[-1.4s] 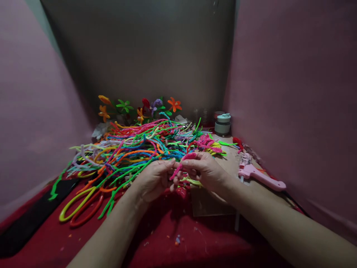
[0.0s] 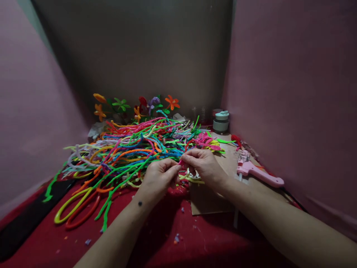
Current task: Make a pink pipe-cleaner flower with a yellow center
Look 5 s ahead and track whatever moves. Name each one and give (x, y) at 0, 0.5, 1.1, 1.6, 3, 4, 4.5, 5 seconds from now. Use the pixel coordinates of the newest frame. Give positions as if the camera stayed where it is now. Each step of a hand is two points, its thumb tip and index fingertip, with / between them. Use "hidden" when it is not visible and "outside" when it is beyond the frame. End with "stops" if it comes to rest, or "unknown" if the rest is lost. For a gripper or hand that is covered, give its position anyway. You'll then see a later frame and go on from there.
pink pipe cleaner: (181, 162) (184, 159) (183, 140) (205, 135) (198, 117) (204, 122) hidden hidden
left hand: (184, 165)/(181, 175) (184, 166)/(183, 174) (184, 148)/(181, 153) (204, 138)/(204, 140) (199, 125)/(195, 129) (206, 132)/(203, 133) (187, 130)/(186, 133) (144, 122)/(142, 120)
right hand: (182, 157)/(183, 165) (184, 159)/(182, 164) (175, 180)/(180, 188) (183, 168)/(187, 180) (178, 170)/(182, 180) (178, 170)/(186, 181) (180, 171)/(186, 184) (181, 170)/(187, 184)

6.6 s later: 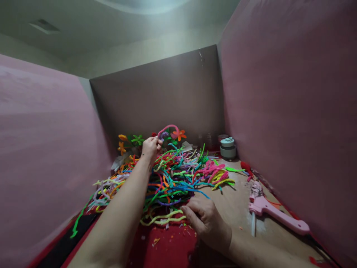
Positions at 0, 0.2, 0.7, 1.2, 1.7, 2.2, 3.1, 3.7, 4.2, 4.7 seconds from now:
pink pipe cleaner: (169, 127) (172, 123) (203, 176) (201, 178) (204, 179) (197, 192) (187, 200) (180, 191) (170, 187) (167, 195)
left hand: (163, 137)/(163, 137) (162, 135)/(164, 137) (195, 195)/(192, 203) (189, 196)/(187, 203) (185, 206)/(184, 215) (171, 221)/(172, 230) (174, 242)/(168, 255) (149, 212)/(149, 219) (125, 203)/(123, 204) (116, 194)/(111, 206)
right hand: (185, 208)/(194, 223) (186, 201)/(191, 215) (198, 174)/(192, 179) (199, 174)/(193, 180) (214, 157)/(209, 166) (218, 154)/(208, 166) (208, 152)/(202, 156) (207, 158)/(200, 157) (204, 165)/(200, 161) (206, 166)/(204, 164)

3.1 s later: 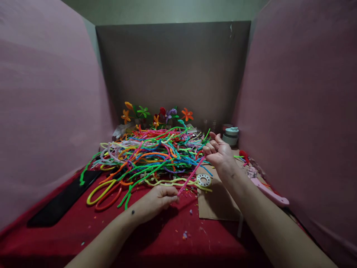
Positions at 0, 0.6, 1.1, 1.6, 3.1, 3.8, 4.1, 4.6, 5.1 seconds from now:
pink pipe cleaner: (195, 169) (188, 162) (180, 157) (180, 161) (188, 149) (183, 152) (179, 151) stops
left hand: (182, 198)/(175, 206) (157, 175)/(156, 181) (137, 163)/(135, 164) (132, 152)/(130, 160) (183, 148)/(180, 149) (191, 160)/(190, 158) (189, 159)/(188, 165) (187, 160)/(186, 164) (185, 158)/(185, 161)
right hand: (218, 134)/(214, 135) (217, 138)/(213, 136) (213, 144)/(211, 140) (214, 145)/(214, 143) (197, 153)/(195, 148) (189, 170)/(186, 175) (186, 171)/(185, 178) stops

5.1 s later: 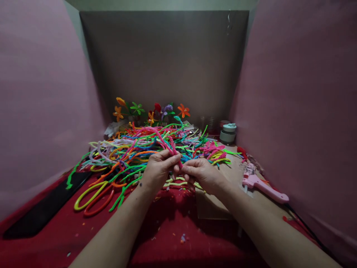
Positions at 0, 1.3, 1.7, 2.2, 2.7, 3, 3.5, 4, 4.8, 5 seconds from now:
pink pipe cleaner: (172, 150) (191, 147) (191, 147) (190, 146) (195, 148) (195, 144) (190, 147) (179, 151) (178, 170) (176, 174)
left hand: (181, 156)/(181, 159) (187, 163)/(186, 168) (192, 172)/(193, 173) (192, 175)/(190, 177) (189, 168)/(190, 171) (190, 167)/(190, 172) (191, 171)/(189, 176) (188, 164)/(182, 169) (181, 178)/(186, 182) (182, 178)/(182, 184)
right hand: (181, 169)/(182, 176) (187, 162)/(188, 164) (187, 161)/(190, 165) (186, 164)/(186, 165) (189, 159)/(191, 162) (189, 159)/(191, 162) (188, 162)/(191, 166) (184, 170)/(188, 174) (187, 179)/(189, 181) (186, 178)/(185, 182)

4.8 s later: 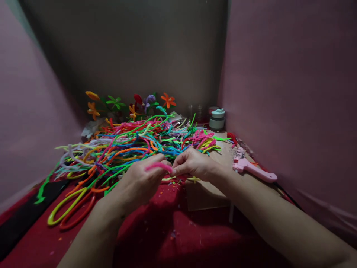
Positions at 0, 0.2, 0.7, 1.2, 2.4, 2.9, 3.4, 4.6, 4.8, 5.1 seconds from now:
pink pipe cleaner: (161, 166) (160, 170) (155, 176) (163, 146) (163, 146) (168, 160) (169, 163) (168, 162) (169, 164) (166, 164)
left hand: (165, 174)/(171, 177) (166, 174)/(168, 179) (167, 167)/(156, 174) (167, 161)/(171, 161) (166, 159)/(164, 164) (166, 164)/(166, 171) (169, 165)/(167, 172) (169, 159)/(167, 162) (168, 159)/(165, 166) (164, 156)/(163, 163)
right hand: (171, 175)/(174, 175) (172, 173)/(171, 177) (170, 170)/(172, 175) (170, 165)/(170, 168) (170, 161)/(171, 164) (171, 161)/(170, 167) (173, 164)/(168, 167) (167, 169)/(170, 178) (164, 171)/(168, 180) (166, 173)/(170, 180)

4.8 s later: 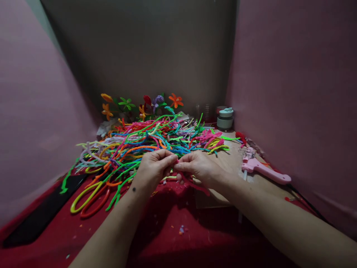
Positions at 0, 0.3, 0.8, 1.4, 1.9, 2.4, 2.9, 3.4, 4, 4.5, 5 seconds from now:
pink pipe cleaner: (178, 161) (175, 161) (172, 159) (176, 171) (179, 169) (186, 155) (192, 150) (194, 146) (187, 145) (180, 151) (180, 153)
left hand: (177, 156)/(174, 163) (173, 154)/(172, 160) (171, 149)/(166, 159) (174, 154)/(167, 163) (182, 159)/(177, 157) (183, 157)/(183, 161) (196, 176)/(198, 175) (188, 167)/(193, 154) (180, 158)/(187, 149) (172, 163)/(172, 166) (178, 165)/(174, 169)
right hand: (174, 168)/(177, 176) (175, 170)/(179, 176) (174, 169)/(176, 177) (175, 160)/(176, 170) (178, 168)/(179, 172) (184, 152)/(186, 156) (192, 144)/(193, 146) (193, 144)/(195, 146) (186, 152)/(188, 153) (183, 158)/(181, 160) (185, 159)/(182, 165)

